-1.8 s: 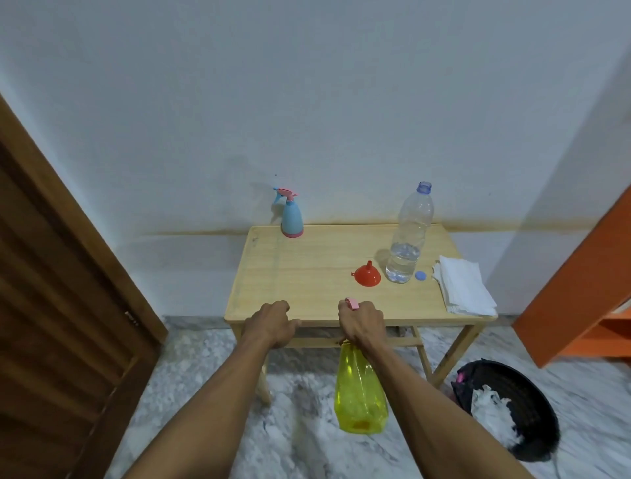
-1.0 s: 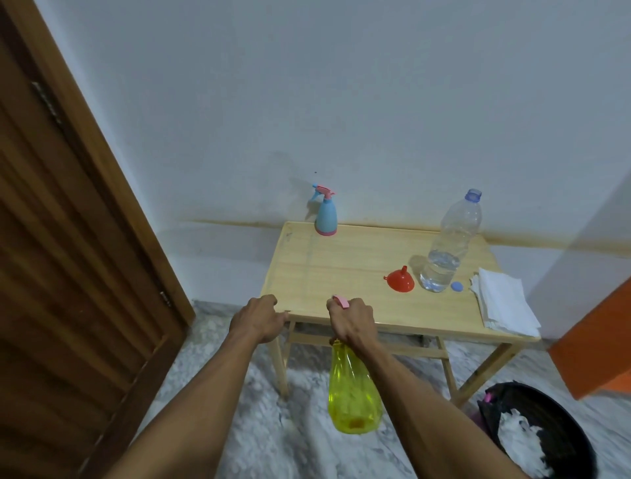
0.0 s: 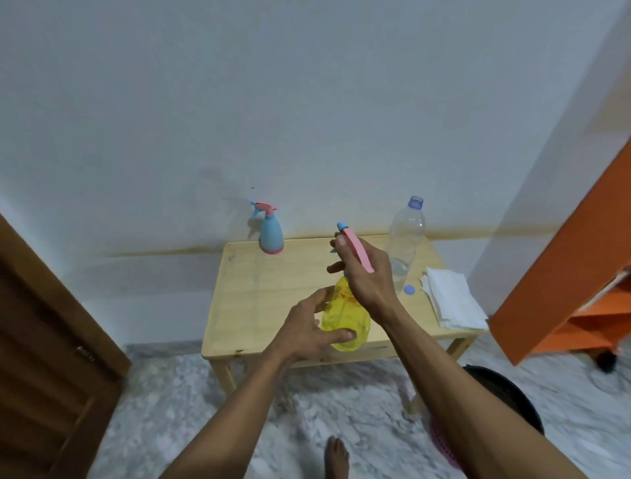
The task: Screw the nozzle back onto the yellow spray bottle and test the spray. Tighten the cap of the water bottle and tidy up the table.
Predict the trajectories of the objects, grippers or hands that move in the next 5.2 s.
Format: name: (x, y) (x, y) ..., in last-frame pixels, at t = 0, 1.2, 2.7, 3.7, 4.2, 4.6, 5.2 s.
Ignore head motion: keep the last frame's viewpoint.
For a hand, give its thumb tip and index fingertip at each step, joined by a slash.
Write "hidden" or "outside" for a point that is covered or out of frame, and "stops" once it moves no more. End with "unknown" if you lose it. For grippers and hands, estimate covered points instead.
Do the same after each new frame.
yellow spray bottle: (346, 304) (311, 220) (317, 226) stops
blue bottle cap: (409, 289) (409, 289) (409, 289) (413, 267) (413, 199) (409, 204) (406, 205)
left hand: (354, 334)/(338, 291) (319, 232)/(308, 221) (344, 252)/(332, 243) (420, 229)/(395, 211) stops
right hand: (341, 237)/(336, 252) (310, 210)/(316, 203) (373, 258)/(371, 251) (421, 264)/(416, 263) (422, 194)/(408, 189) (416, 201)/(403, 196) (411, 203)/(409, 201)

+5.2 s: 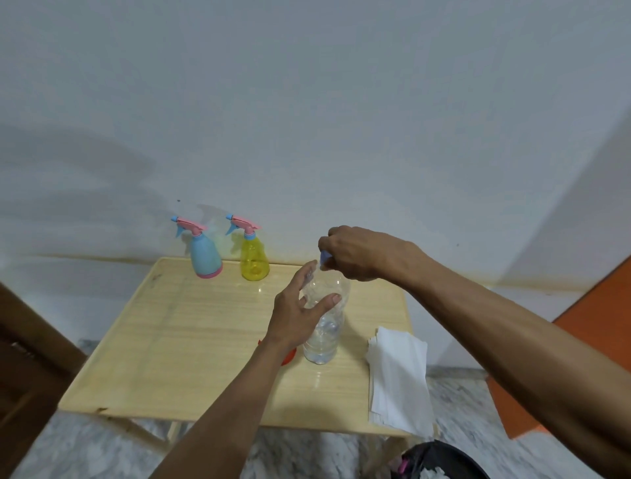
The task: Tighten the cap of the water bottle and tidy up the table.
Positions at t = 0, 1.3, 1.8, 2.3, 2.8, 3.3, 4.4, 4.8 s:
red funnel: (288, 357) (288, 357) (288, 357) (288, 357) (280, 351) (278, 297) (312, 278) (310, 282)
clear plastic water bottle: (323, 313) (324, 312) (324, 312) (326, 302) (328, 302) (350, 271) (362, 229) (360, 229)
blue bottle cap: (325, 258) (327, 255) (329, 256) (335, 258) (336, 259) (369, 214) (374, 189) (372, 189)
left hand: (336, 295)/(314, 263) (335, 292)/(308, 261) (331, 306)/(306, 265) (287, 344)/(270, 319) (279, 337)/(277, 333) (273, 286)/(271, 279) (315, 264)/(311, 263) (313, 268)/(309, 265)
right hand: (322, 261)/(328, 254) (323, 261)/(327, 255) (324, 265)/(325, 242) (308, 293)/(342, 252) (310, 294)/(344, 252) (334, 247)/(376, 208) (349, 213)/(378, 185) (348, 213)/(378, 184)

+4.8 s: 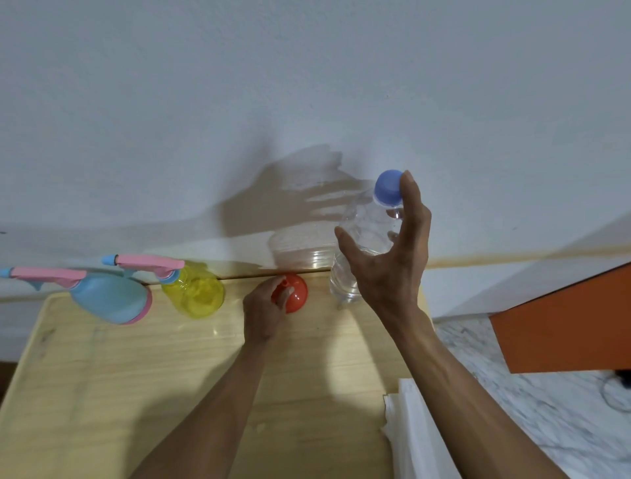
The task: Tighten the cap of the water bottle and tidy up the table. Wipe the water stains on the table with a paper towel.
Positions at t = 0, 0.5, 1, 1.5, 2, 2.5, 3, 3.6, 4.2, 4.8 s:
white paper towel sheet: (419, 435) (419, 435) (419, 435) (419, 435) (419, 435) (430, 452) (444, 472) (362, 407) (276, 365) (285, 368)
left hand: (290, 290)/(283, 283) (289, 289)/(276, 275) (246, 358)/(245, 320) outside/(358, 458) (425, 445)/(431, 424) (451, 428)/(447, 424) (468, 443)/(467, 437) (359, 385)/(362, 358) (270, 340)/(283, 320) (273, 364)/(290, 339)
right hand: (341, 230)/(405, 178) (333, 245)/(418, 182) (341, 375)/(382, 345) outside outside (471, 478)/(477, 472) outside (410, 433)/(406, 423) (290, 395)/(300, 364) (276, 388)/(303, 368)

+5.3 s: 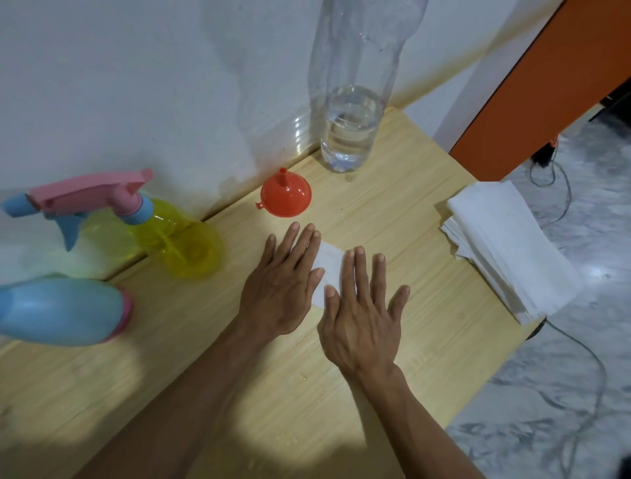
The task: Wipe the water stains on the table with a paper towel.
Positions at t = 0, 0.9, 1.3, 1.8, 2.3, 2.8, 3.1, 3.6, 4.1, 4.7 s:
white paper towel sheet: (327, 272) (231, 331) (163, 394) (146, 439) (229, 404) (311, 334) (358, 300) (374, 328) (266, 421) outside
left hand: (317, 269)/(313, 233) (216, 337)/(201, 309) (139, 419)/(116, 393) (130, 478)/(90, 468) (235, 435)/(195, 430) (325, 358)/(286, 349) (365, 324)/(335, 304) (366, 346)/(348, 310) (245, 446)/(233, 399) outside
right hand: (335, 287)/(354, 254) (243, 344)/(241, 298) (178, 396)/(158, 353) (161, 441)/(130, 409) (241, 402)/(198, 387) (337, 331)/(294, 316) (387, 304)/(355, 282) (398, 346)/(389, 303) (284, 453)/(280, 398) outside

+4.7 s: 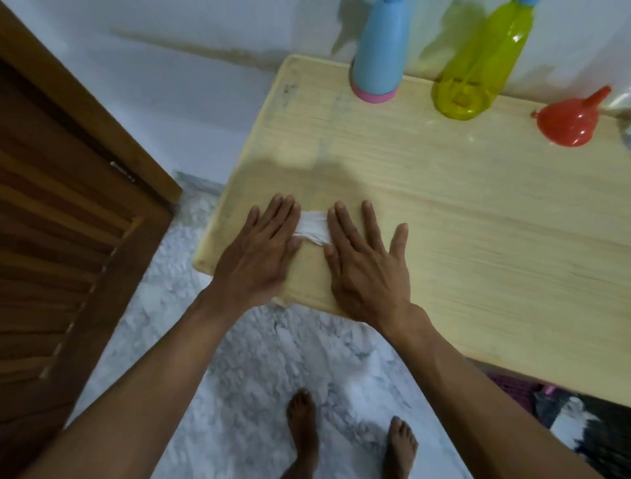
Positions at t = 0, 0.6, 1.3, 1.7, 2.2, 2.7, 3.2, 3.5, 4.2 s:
white paper towel sheet: (313, 226) (361, 277) (523, 330) (580, 380) outside hidden outside outside outside
left hand: (297, 236)/(293, 206) (358, 299)/(332, 262) (532, 359)/(506, 315) (549, 399)/(563, 365) outside unknown
right hand: (330, 245)/(333, 214) (405, 298)/(375, 258) (574, 362)/(547, 316) outside/(627, 391) outside unknown

